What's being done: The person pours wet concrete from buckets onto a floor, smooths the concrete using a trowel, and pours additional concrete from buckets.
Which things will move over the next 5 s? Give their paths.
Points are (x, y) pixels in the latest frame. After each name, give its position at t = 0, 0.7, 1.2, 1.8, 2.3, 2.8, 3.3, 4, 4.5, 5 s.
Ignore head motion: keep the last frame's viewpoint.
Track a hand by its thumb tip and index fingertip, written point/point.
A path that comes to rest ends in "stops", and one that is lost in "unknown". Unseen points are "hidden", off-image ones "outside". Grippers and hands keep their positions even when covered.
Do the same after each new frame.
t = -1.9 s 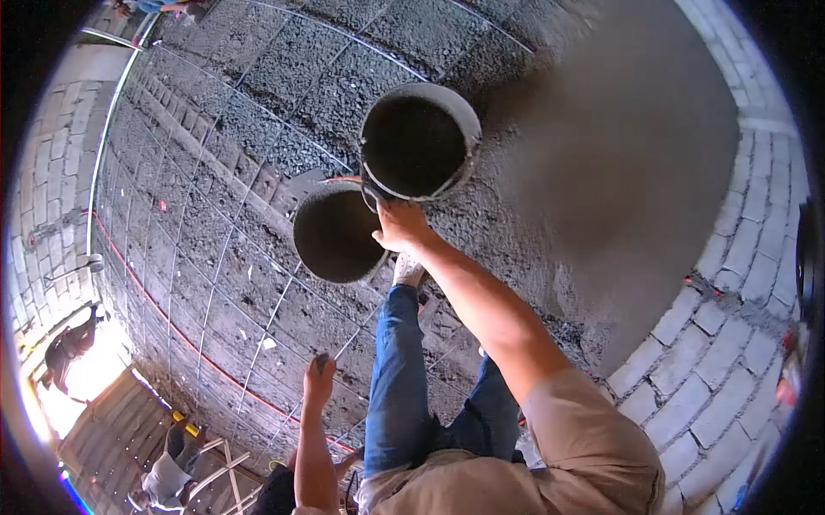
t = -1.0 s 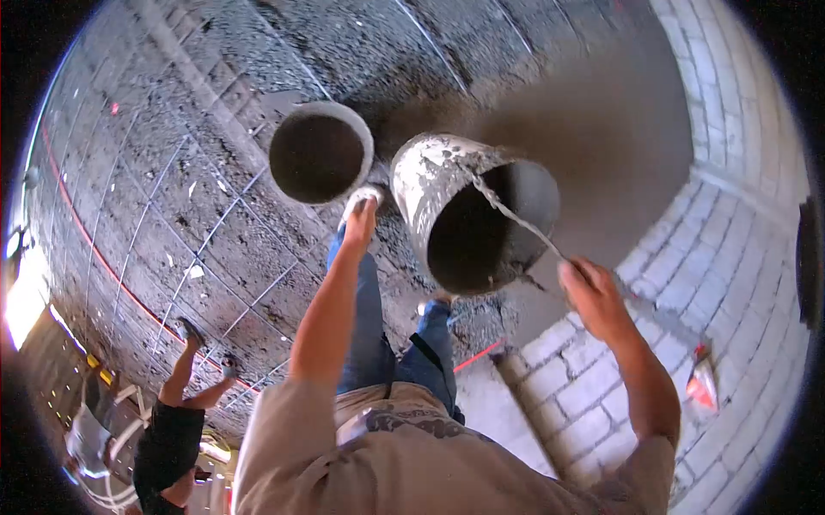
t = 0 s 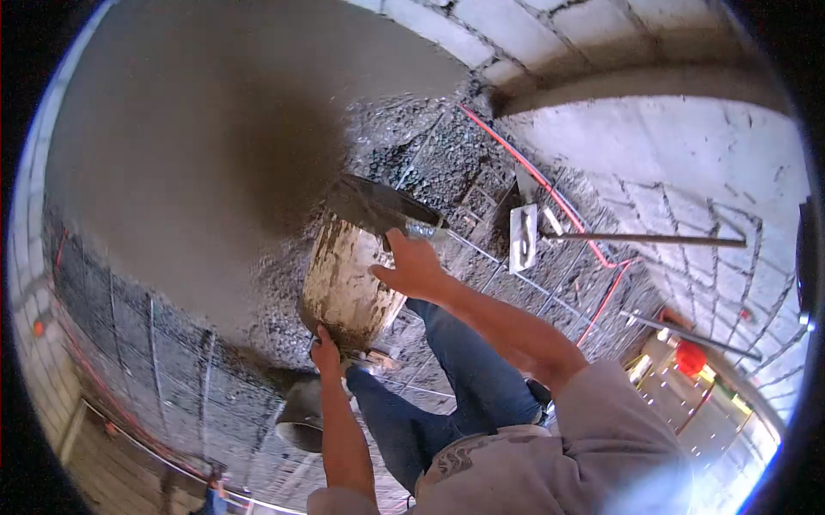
white cement-stained bucket with wire handle: (361, 264) (362, 208) (349, 167) (351, 145) (360, 134) (379, 137) (457, 146) (450, 170) (455, 174) (439, 190)
left hand: (323, 325)/(317, 340) (308, 266)/(297, 272) (304, 193)/(282, 198) (348, 126)/(322, 114) (385, 113)/(363, 102) (417, 116)/(398, 103) (527, 183)/(525, 173) (491, 110)/(460, 80) (491, 132)/(462, 107) (419, 141)/(380, 127)
right hand: (375, 270)/(392, 241) (408, 170)/(427, 157) (417, 157)/(437, 156) (418, 168)/(432, 178) (421, 177)/(433, 188) (440, 177)/(450, 183) (513, 207)/(513, 208) (490, 224)/(484, 233) (496, 223)/(490, 227) (503, 231)/(501, 229)

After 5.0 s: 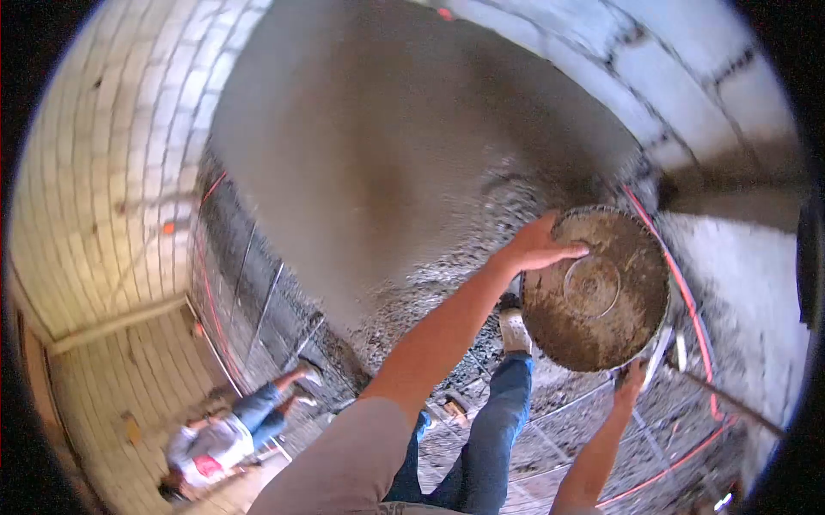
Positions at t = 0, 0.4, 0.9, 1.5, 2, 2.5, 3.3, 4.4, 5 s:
white cement-stained bucket with wire handle: (596, 288) (515, 265) (238, 368) (242, 410) (267, 430) (267, 430) (267, 430) hidden hidden
grey bucket with yellow label: (372, 427) (372, 427) (372, 427) (372, 427) (372, 427) (381, 427) (357, 432) (476, 344) (593, 278)
left hand: (588, 254)/(554, 213) (334, 327)/(363, 299) (288, 427)/(297, 411) (378, 481)/(390, 475) (394, 457)/(397, 438) (395, 467)/(400, 445) (356, 474)/(363, 456) (391, 410)/(427, 398) (557, 302)/(575, 315)
right hand: (637, 358)/(636, 354) (614, 330)/(649, 286) (125, 367)/(127, 335) (201, 412)/(201, 406) (224, 434)/(227, 427) (341, 430)/(351, 415) (338, 428)/(358, 418) (498, 460)/(525, 441) (592, 353)/(606, 333)

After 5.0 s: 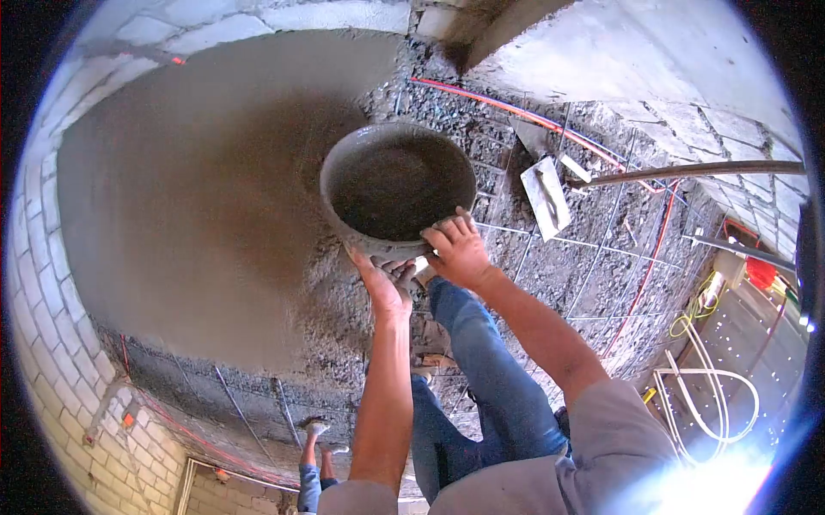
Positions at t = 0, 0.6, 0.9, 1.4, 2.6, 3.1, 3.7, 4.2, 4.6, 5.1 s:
grey bucket with yellow label: (398, 191) (392, 186) (387, 188) (364, 227) (410, 60) (425, 68) (399, 82) (386, 112) (397, 153) (422, 209)
left hand: (349, 251)/(386, 241) (358, 266)/(378, 260) (349, 267)/(364, 265) (326, 327)/(326, 334) (162, 183)/(134, 226) (246, 156)/(114, 239) (364, 79)/(188, 96) (353, 142)/(247, 147) (449, 193)/(397, 202) (122, 223)/(133, 181)
right hand: (432, 257)/(427, 232) (415, 217)/(415, 183) (390, 213)/(395, 182) (358, 240)/(372, 196) (561, 94)/(561, 110) (535, 121)/(533, 115) (508, 141)/(498, 133) (508, 170)/(494, 156) (510, 174)/(495, 171) (567, 176)/(535, 161)

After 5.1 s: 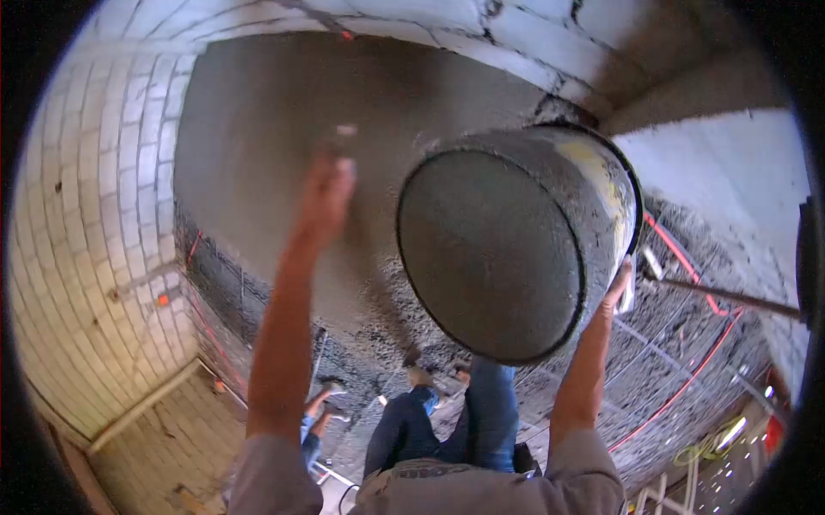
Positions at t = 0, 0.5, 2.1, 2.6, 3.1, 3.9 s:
grey bucket with yellow label: (516, 242) (501, 249) (303, 462) (375, 474) (417, 477) (417, 477)
left hand: (338, 160)/(345, 137) (424, 186)/(423, 162) (459, 486)/(471, 485) unknown

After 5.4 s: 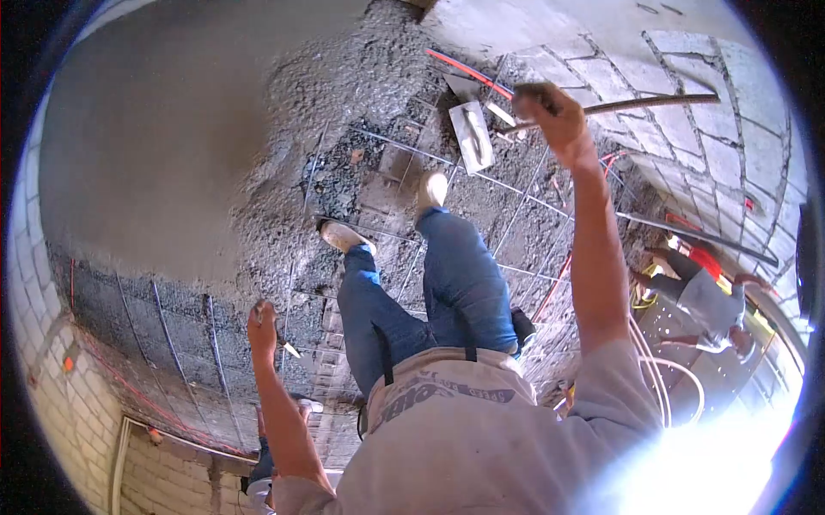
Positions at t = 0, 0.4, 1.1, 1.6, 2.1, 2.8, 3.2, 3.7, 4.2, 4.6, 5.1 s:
rectangular steel finishing trowel: (472, 136) (472, 136) (469, 132) (453, 97) (381, 35) (377, 32) (359, 27) (359, 29) (359, 26) (373, 31) (386, 32)
left hand: (269, 305)/(268, 304) (302, 224)/(299, 220) (431, 144)/(427, 142) (406, 138)/(402, 140) (384, 128)/(380, 133) (380, 124)/(374, 128) stops
right hand: (524, 100)/(521, 93) (458, 92)/(460, 76) (471, 139)/(480, 135) (459, 108)/(465, 104) (381, 37)/(390, 33) (374, 31)/(386, 29) (357, 24)/(370, 21) (358, 26)/(371, 24) (356, 23)/(369, 21) (369, 30)/(381, 27) (385, 28)/(396, 28)

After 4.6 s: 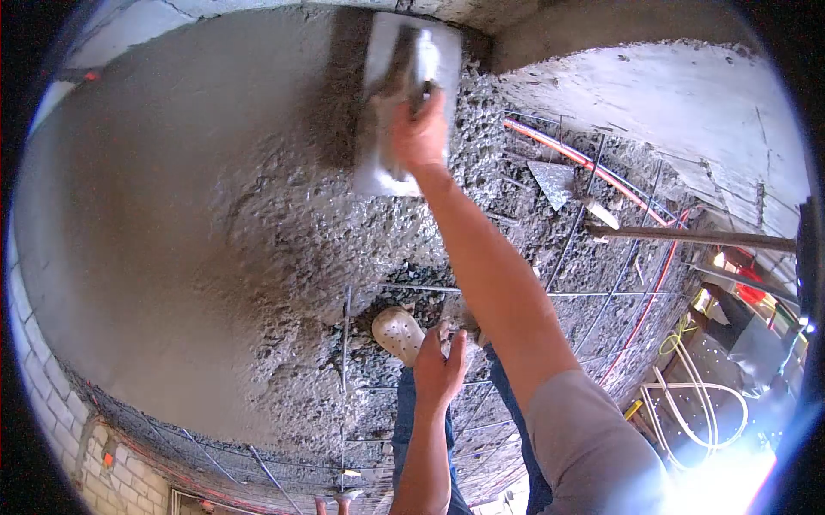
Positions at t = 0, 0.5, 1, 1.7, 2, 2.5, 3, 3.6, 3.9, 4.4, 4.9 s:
rectangular steel finishing trowel: (409, 104) (438, 106) (413, 99) (394, 98) (373, 94) (351, 91) (388, 98) (303, 91) (359, 94) (375, 94) (370, 103)
left hand: (460, 334)/(442, 324) (460, 332)/(442, 323) (459, 334)/(440, 324) (452, 331)/(437, 321) (448, 330)/(432, 322) (443, 331)/(430, 319) (437, 331)/(423, 319) (448, 341)/(432, 326) (444, 331)/(427, 320) stops
right hand: (399, 102)/(424, 89) (436, 96)/(457, 89) (412, 89)/(434, 87) (379, 93)/(412, 84) (366, 88)/(393, 77) (341, 83)/(370, 75) (381, 84)/(413, 83) (288, 83)/(316, 69) (349, 85)/(382, 71) (376, 88)/(390, 72) (364, 99)/(381, 77)

